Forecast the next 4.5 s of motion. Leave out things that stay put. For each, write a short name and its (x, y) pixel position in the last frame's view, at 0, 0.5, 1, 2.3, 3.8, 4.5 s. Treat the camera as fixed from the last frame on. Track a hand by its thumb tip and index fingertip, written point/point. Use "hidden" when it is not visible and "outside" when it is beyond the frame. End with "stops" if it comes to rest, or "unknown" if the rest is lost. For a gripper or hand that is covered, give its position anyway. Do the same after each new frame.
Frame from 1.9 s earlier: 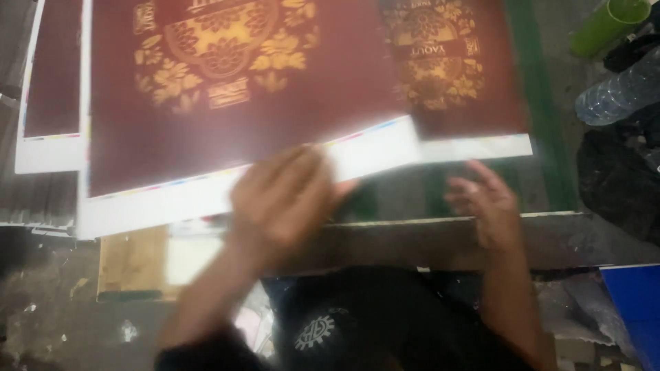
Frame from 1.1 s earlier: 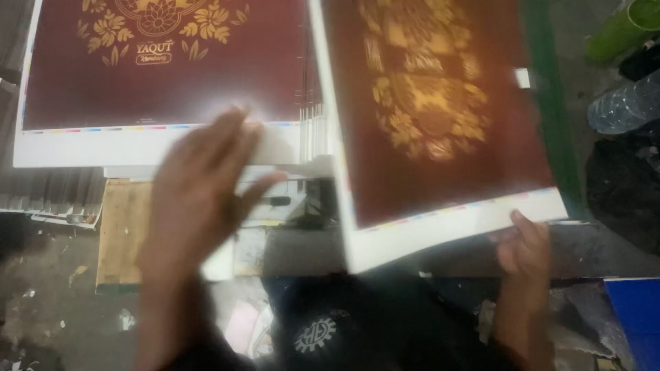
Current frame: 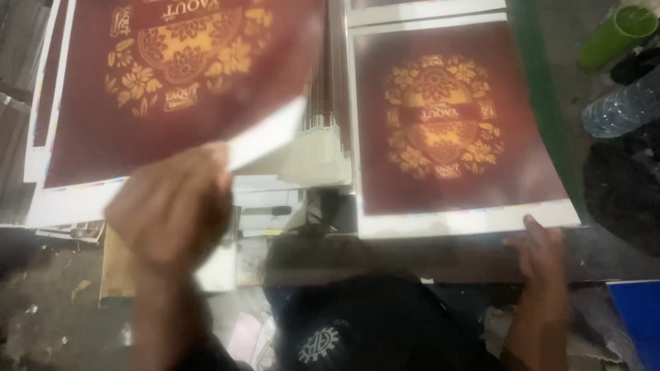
maroon and gold printed sheet: (441, 115) (437, 68) (437, 68) (437, 68) hidden hidden
maroon and gold printed sheet: (188, 26) (184, 13) (296, 18) (455, 132) (497, 35) hidden
maroon and gold printed sheet: (48, 72) (48, 72) (48, 72) (187, 13) (325, 32) (466, 110)
maroon and gold printed sheet: hidden hidden hidden hidden (106, 54) (157, 62)
left hand: (221, 163)/(218, 157) (315, 204)/(298, 193) (412, 285)/(414, 244) (193, 155)/(210, 148) (340, 290)/(328, 230) (233, 170)/(219, 145)
right hand: (528, 217)/(529, 205) (498, 203)/(500, 189) (462, 180)/(449, 178) (550, 251)/(552, 242) (482, 182)/(473, 169) (551, 254)/(561, 229)

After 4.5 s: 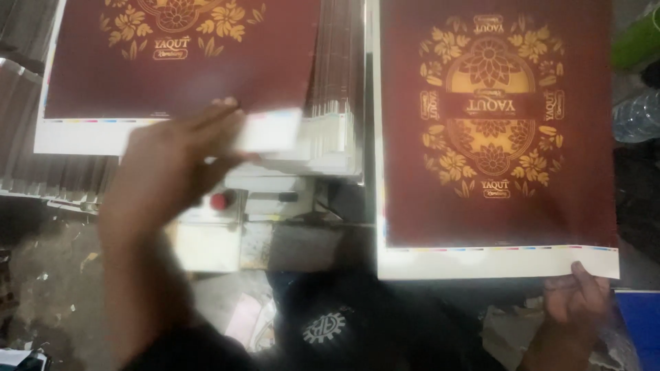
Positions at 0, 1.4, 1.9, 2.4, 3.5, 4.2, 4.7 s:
maroon and gold printed sheet: (184, 26) (290, 18) hidden hidden (454, 66) outside hidden
maroon and gold printed sheet: hidden (178, 32) (178, 32) (178, 32) outside outside (417, 36)
left hand: (249, 150)/(237, 123) (441, 188)/(428, 163) (362, 181)/(339, 138) (303, 140)/(267, 86) (249, 148)/(242, 130) (410, 218)/(398, 183) (270, 165)/(237, 128)
right hand: (565, 260)/(578, 235) (477, 175)/(469, 144) unknown

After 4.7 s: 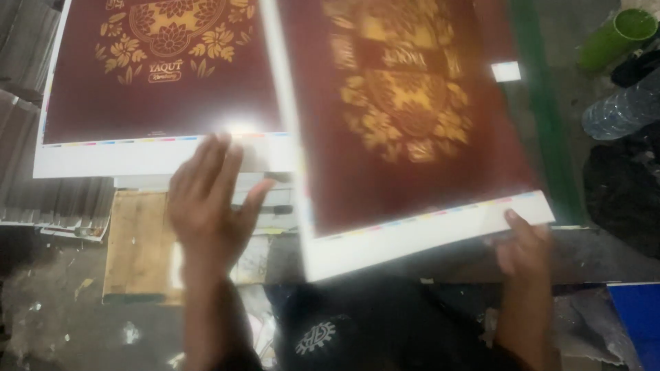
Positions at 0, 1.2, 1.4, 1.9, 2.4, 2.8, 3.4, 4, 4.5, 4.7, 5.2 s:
maroon and gold printed sheet: (402, 59) (435, 96) (427, 85) (427, 85) hidden hidden hidden hidden hidden hidden hidden
maroon and gold printed sheet: (170, 31) (172, 43) (186, 38) (281, 46) (417, 88) (460, 127) (439, 118) (425, 75) hidden hidden hidden
maroon and gold printed sheet: hidden hidden hidden (101, 70) (101, 70) (177, 58) (174, 55) (202, 46) (313, 92) (371, 97) (456, 122)
left hand: (271, 182)/(240, 149) (240, 157)/(233, 146) (260, 172)/(251, 159) (408, 247)/(396, 208) (289, 184)/(254, 142) (261, 166)/(244, 141) (257, 167)/(252, 155) (313, 186)/(294, 172) (320, 248)/(299, 207) (50, 238)/(71, 225) (193, 214)/(185, 224)
right hand: (508, 214)/(508, 199) (531, 196)/(530, 189) (513, 206)/(520, 196) (443, 192)/(431, 187) (515, 228)/(517, 210) (561, 265)/(555, 260) (537, 219)/(541, 209) (480, 201)/(482, 184) (451, 214)/(458, 203) (494, 221)/(499, 216) (564, 264)/(558, 258)

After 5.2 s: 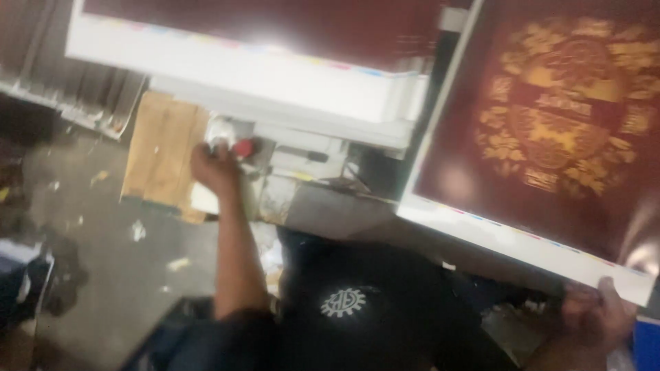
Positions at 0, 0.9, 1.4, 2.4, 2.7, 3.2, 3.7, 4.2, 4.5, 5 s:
maroon and gold printed sheet: (562, 105) (554, 82) (604, 13) (604, 13) hidden hidden hidden hidden hidden hidden
maroon and gold printed sheet: (258, 21) (258, 21) outside outside (582, 18) (564, 106) (563, 35) outside stops
maroon and gold printed sheet: hidden hidden hidden outside outside outside outside outside outside (579, 10)
left hand: (224, 143)/(214, 152) (186, 145)/(136, 133) (292, 126)/(275, 81) (445, 281)/(449, 225) (332, 150)/(298, 81) (296, 112)/(299, 82) (294, 126)/(297, 99) (363, 112)/(362, 104) (506, 220)/(526, 180) (345, 156)/(326, 101)
right hand: (604, 285)/(600, 277) (602, 227)/(606, 216) (589, 192)/(599, 184) (577, 180)/(574, 162) (599, 230)/(605, 219) (586, 263)/(592, 252) (580, 165)/(581, 160) (543, 162)/(545, 143) (509, 179)/(497, 155) (595, 232)/(611, 207)

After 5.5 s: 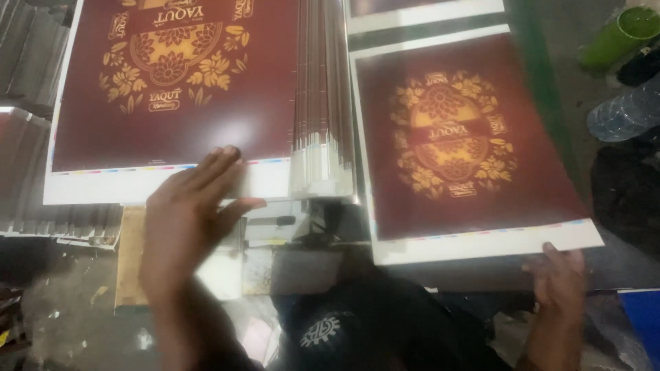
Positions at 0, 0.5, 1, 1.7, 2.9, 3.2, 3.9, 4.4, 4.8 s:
maroon and gold printed sheet: (450, 131) (429, 76) (437, 33) hidden hidden hidden hidden hidden hidden
maroon and gold printed sheet: (175, 26) (167, 28) (206, 31) (378, 44) (428, 74) (419, 57) hidden hidden hidden
maroon and gold printed sheet: hidden hidden (59, 83) (59, 83) (160, 35) (175, 36) (330, 36) (449, 123) (434, 121)
maroon and gold printed sheet: hidden hidden hidden hidden hidden hidden (123, 40) (123, 40) (164, 51)
left hand: (261, 200)/(246, 168) (235, 185)/(228, 162) (341, 177)/(319, 167) (288, 227)/(257, 184) (246, 180)/(236, 160) (272, 170)/(259, 160) (317, 293)/(294, 230) (269, 194)/(250, 159) (248, 174)/(243, 158)
right hand: (547, 244)/(552, 231) (509, 167)/(512, 158) (451, 182)/(447, 161) (520, 204)/(522, 184) (525, 169)/(529, 160) (483, 189)/(488, 174) (489, 185)/(485, 176) (565, 246)/(569, 231) (538, 216)/(539, 211)

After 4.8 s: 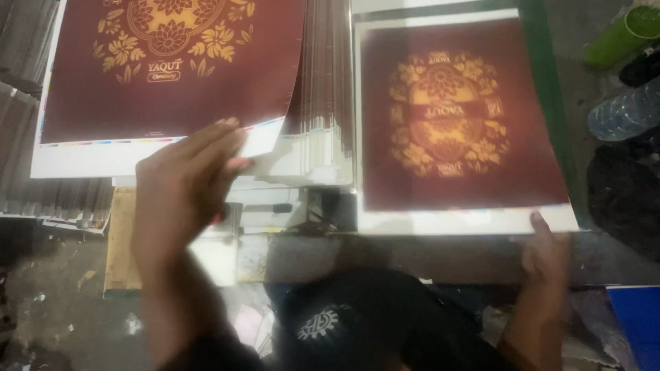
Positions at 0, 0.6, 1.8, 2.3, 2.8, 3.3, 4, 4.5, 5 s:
maroon and gold printed sheet: (444, 111) (434, 51) hidden hidden hidden hidden hidden hidden hidden
maroon and gold printed sheet: (173, 23) (168, 8) (460, 100) (441, 109) outside outside outside outside hidden
maroon and gold printed sheet: hidden hidden (169, 31) (171, 29) outside outside (413, 43) (450, 131) (437, 77)
left hand: (252, 159)/(247, 142) (237, 140)/(228, 133) (271, 178)/(250, 135) (239, 148)/(238, 136) (211, 134)/(199, 133) (390, 194)/(376, 176) (262, 192)/(220, 144) (256, 172)/(234, 141) (211, 152)/(212, 147)
right hand: (536, 214)/(537, 209) (505, 179)/(515, 171) (560, 236)/(562, 221) (535, 215)/(541, 206) (520, 192)/(537, 182) (444, 200)/(433, 165) (527, 209)/(533, 190) (546, 244)/(550, 228) (527, 178)/(528, 173)

